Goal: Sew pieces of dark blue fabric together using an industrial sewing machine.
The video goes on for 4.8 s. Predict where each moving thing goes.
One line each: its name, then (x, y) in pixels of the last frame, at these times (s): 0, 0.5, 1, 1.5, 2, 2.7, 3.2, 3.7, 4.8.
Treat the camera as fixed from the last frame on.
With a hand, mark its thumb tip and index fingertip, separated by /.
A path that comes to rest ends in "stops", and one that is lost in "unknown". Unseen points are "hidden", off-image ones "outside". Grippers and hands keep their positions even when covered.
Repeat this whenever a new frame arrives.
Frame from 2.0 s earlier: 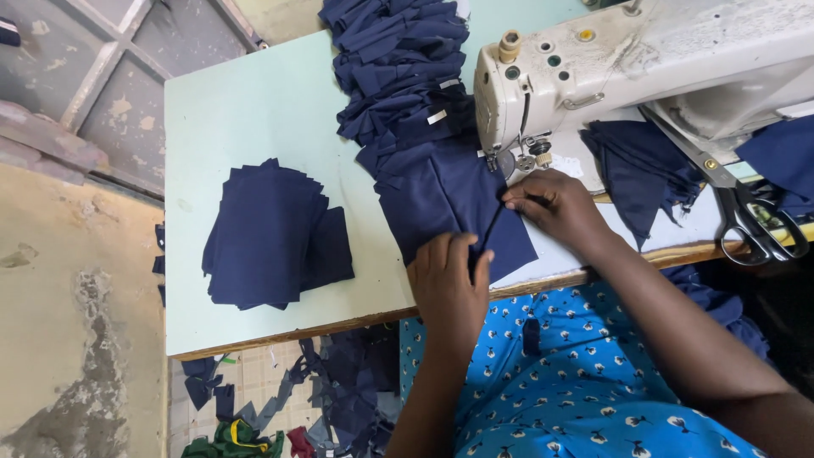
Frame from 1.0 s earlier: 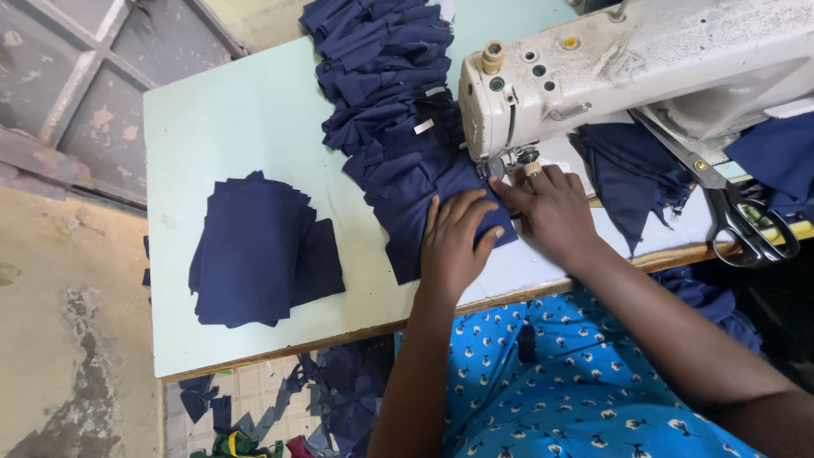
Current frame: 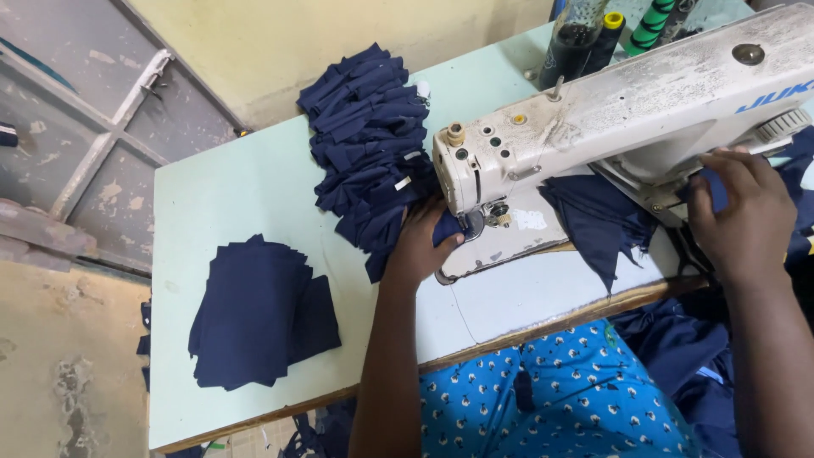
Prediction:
navy fabric panel: (404, 223) (369, 267) stops
navy fabric panel: (249, 312) (249, 312) (301, 310) (548, 361) (462, 354) (464, 361) (466, 347) (468, 359) (466, 346)
small navy fabric triangle: hidden hidden hidden hidden (594, 227) (592, 237) (593, 306) (520, 322) (489, 281)
left hand: (460, 236)/(451, 197) (287, 224)/(270, 211) (327, 336)/(337, 324) (468, 351)/(460, 333) (356, 320)/(388, 285) (474, 337)/(447, 290) (513, 350)/(499, 287) (538, 331)/(517, 342) (468, 268)/(456, 252)
right hand: (703, 177)/(705, 155) (537, 316)/(515, 301) (534, 341)/(514, 292) (628, 324)/(626, 313) (522, 445)/(487, 397) (607, 288)/(597, 274) (612, 282)/(613, 265) (570, 331)/(564, 328) (512, 309)/(507, 299)

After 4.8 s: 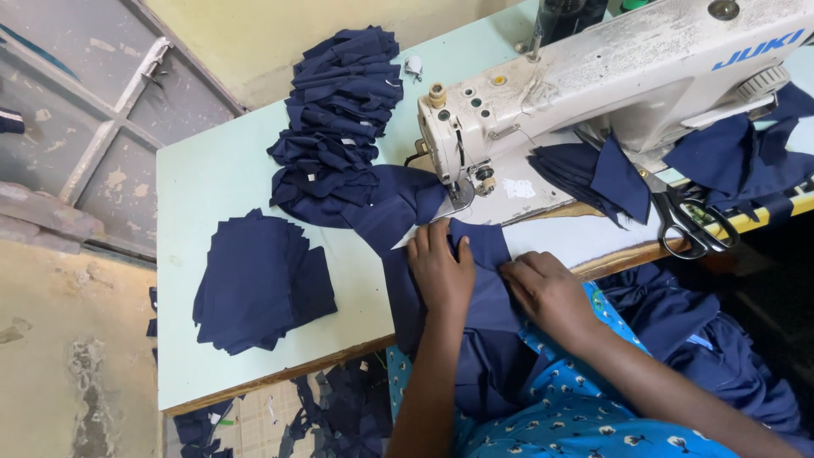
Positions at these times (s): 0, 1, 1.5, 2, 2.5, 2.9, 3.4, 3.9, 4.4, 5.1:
navy fabric panel: (460, 316) (444, 296) (440, 296) (439, 282) (442, 283) (442, 281) (439, 280) (442, 282) (438, 282) (424, 243)
small navy fabric triangle: (481, 248) (450, 220) (444, 221) (441, 201) (441, 201) (441, 201) (441, 201) (441, 201) (441, 201) hidden
small white label: hidden hidden hidden hidden hidden (516, 241) (500, 282) (498, 280) (493, 277) (451, 201)
left hand: (462, 239)/(450, 223) (468, 231)/(454, 208) (467, 235)/(451, 210) (489, 270)/(475, 238) (499, 302)/(493, 276) (488, 289)/(490, 274) (499, 281)/(501, 269) (490, 278)/(489, 279) (490, 281)/(476, 270) (451, 209)/(433, 184)
right hand: (506, 279)/(501, 269) (689, 158)/(698, 131) (690, 163)/(693, 135) (545, 217)/(540, 201) (525, 212)/(529, 210) (529, 242)/(523, 237) (505, 280)/(504, 278) (510, 317)/(503, 303) (502, 306)/(499, 287) (522, 238)/(519, 214)

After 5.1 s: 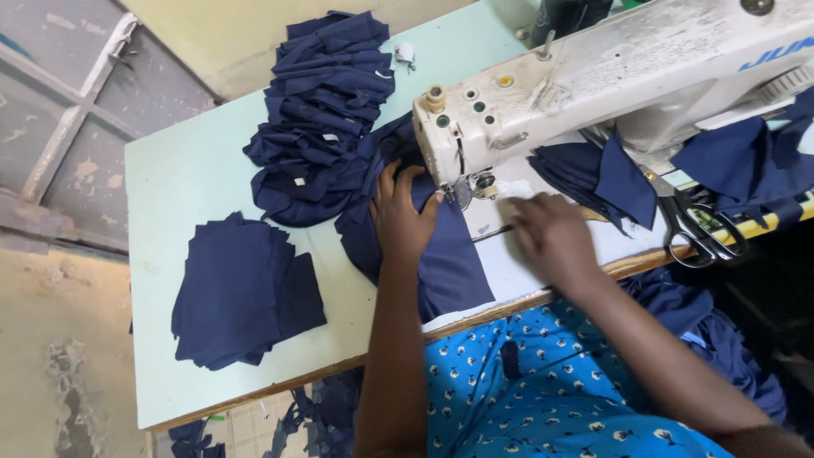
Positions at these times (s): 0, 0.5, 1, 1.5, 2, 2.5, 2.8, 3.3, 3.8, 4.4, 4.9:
navy fabric panel: (413, 235) (413, 239) (414, 257) (418, 253) (418, 252) (413, 237) (406, 217) (399, 185) (397, 180) (386, 190) (386, 190)
navy fabric panel: (233, 290) (233, 290) (233, 290) (233, 290) (233, 290) (233, 290) (233, 290) (233, 290) (233, 290) (252, 294) (547, 368)
small navy fabric triangle: (626, 181) (620, 177) (538, 339) (476, 293) (482, 284) (477, 265) (462, 235) (439, 203) hidden hidden hidden
left hand: (441, 199)/(422, 173) (467, 295)/(458, 255) (548, 319)/(533, 277) (458, 306)/(458, 301) (491, 290)/(480, 267) (485, 268)/(476, 245) (470, 239)/(461, 217) (451, 205)/(445, 168) (384, 150)/(381, 125) (275, 292)/(277, 280) (499, 376)/(485, 365)
right hand: (515, 229)/(511, 204) (645, 190)/(652, 183) (538, 296)/(521, 307) (486, 253)/(476, 253) (484, 243)/(481, 236) (503, 242)/(477, 228) (506, 205)/(501, 190) (705, 181)/(695, 155) (577, 226)/(567, 207) (539, 280)/(529, 246) (601, 246)/(602, 211)

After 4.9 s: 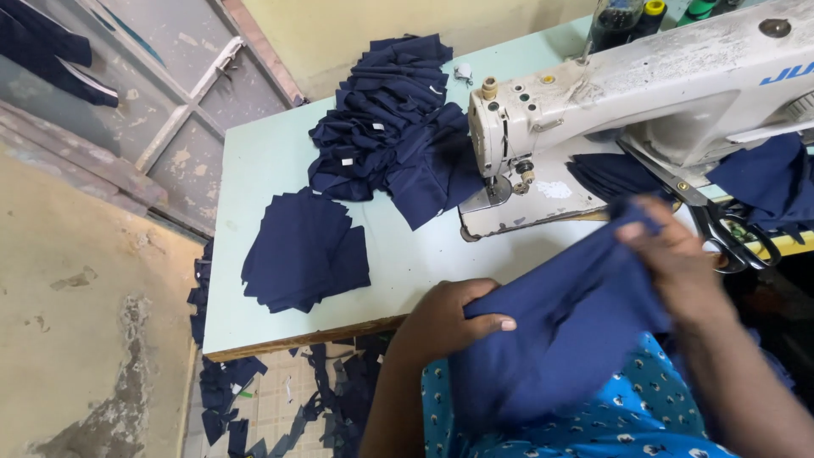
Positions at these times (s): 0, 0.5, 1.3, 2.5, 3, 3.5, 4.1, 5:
navy fabric panel: (560, 324) (482, 308) (473, 279) (488, 303) (472, 298) (467, 284) (476, 276) (465, 264)
small navy fabric triangle: hidden (624, 185) (631, 183) (512, 237) (495, 227) (485, 212) (491, 207) (476, 193)
left hand: (513, 319)/(501, 317) (403, 278)/(430, 277) (581, 243)/(607, 221) (491, 232)/(481, 229) (511, 244)/(495, 215) (500, 228)/(490, 202) (505, 219)/(491, 197) (533, 274)/(535, 259)
right hand: (625, 231)/(629, 202) (507, 414)/(482, 388) (642, 227)/(641, 214) (534, 273)/(531, 266) (585, 246)/(589, 228) (740, 172)/(751, 143) (810, 141)/outside (588, 214)/(588, 208)

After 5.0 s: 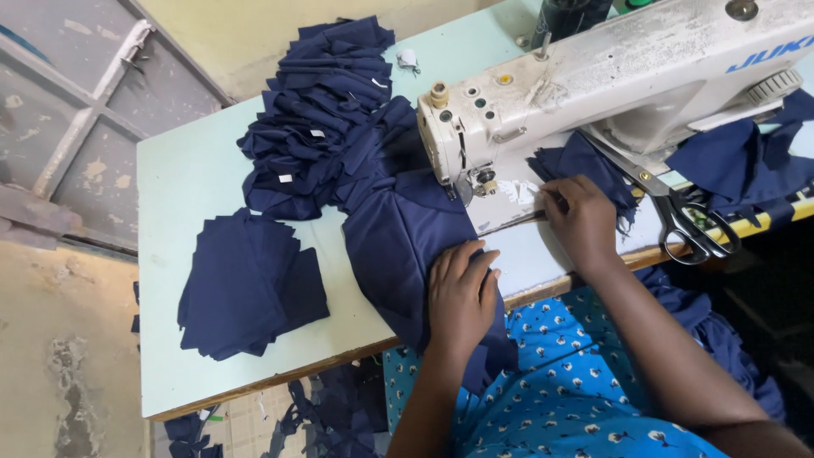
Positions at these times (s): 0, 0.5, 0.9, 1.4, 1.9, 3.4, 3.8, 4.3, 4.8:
navy fabric panel: (426, 267) (416, 267) (424, 269) (419, 270) (417, 251) (417, 224) (417, 224) (406, 227) (403, 228)
small navy fabric triangle: (595, 168) (595, 168) (595, 168) (595, 168) (595, 168) (512, 293) (491, 288) (466, 270) (467, 266)
small white label: (534, 188) (503, 245) (479, 268) (479, 267) (460, 226) hidden hidden hidden hidden
left hand: (497, 270)/(497, 254) (499, 250)/(501, 241) (475, 268)/(475, 266) (477, 269)/(474, 266) (455, 227)/(445, 212) (525, 276)/(526, 270) (459, 283)/(459, 277) (452, 285)/(455, 278) (475, 278)/(472, 261)
right hand: (545, 198)/(545, 191) (508, 250)/(505, 245) (498, 296)/(491, 283) (490, 295)/(492, 280) (465, 255)/(466, 230) (522, 300)/(511, 256) (513, 268)/(511, 264) (464, 238)/(462, 229) (480, 240)/(471, 236)

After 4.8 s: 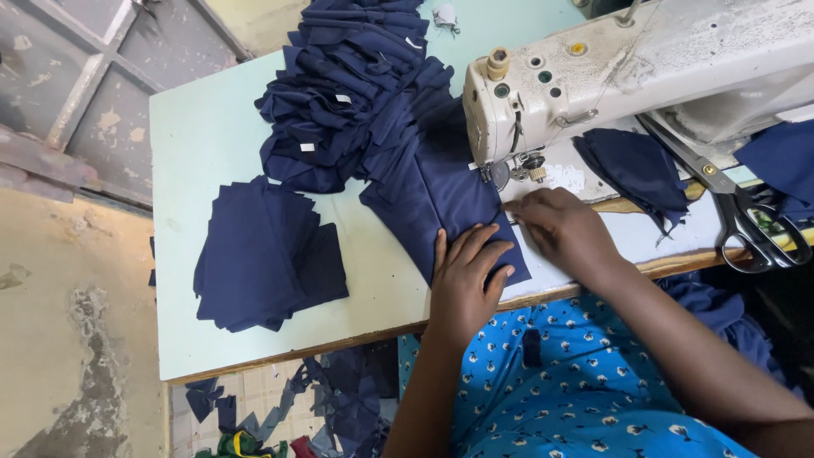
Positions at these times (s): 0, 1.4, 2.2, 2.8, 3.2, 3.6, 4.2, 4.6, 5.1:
navy fabric panel: (439, 206) (434, 138) (416, 150) stops
navy fabric panel: (256, 253) (256, 253) (256, 253) (335, 247) (563, 339) (488, 291) (465, 281) (465, 281) (482, 294)
small navy fabric triangle: (506, 252) (465, 163) hidden hidden hidden hidden hidden hidden hidden
small navy fabric triangle: hidden hidden hidden hidden (641, 172) (641, 172) (642, 186) (627, 252) (492, 226)
small navy fabric triangle: hidden hidden hidden hidden hidden hidden hidden (624, 253) (671, 176)
left hand: (511, 265)/(510, 246) (477, 170)/(474, 130) (337, 128)/(329, 109) (392, 281)/(412, 269) (508, 328)/(493, 323) (409, 274)/(440, 266) (606, 253)/(639, 226) (605, 250)/(592, 263) (468, 213)/(459, 206)
right hand: (519, 223)/(510, 218) (771, 158)/(769, 142) (557, 250)/(541, 236) (552, 312)/(555, 243) (667, 256)/(674, 232) (528, 412)/(502, 392) (668, 232)/(655, 220) (622, 283)/(647, 247) (665, 186)/(679, 159)

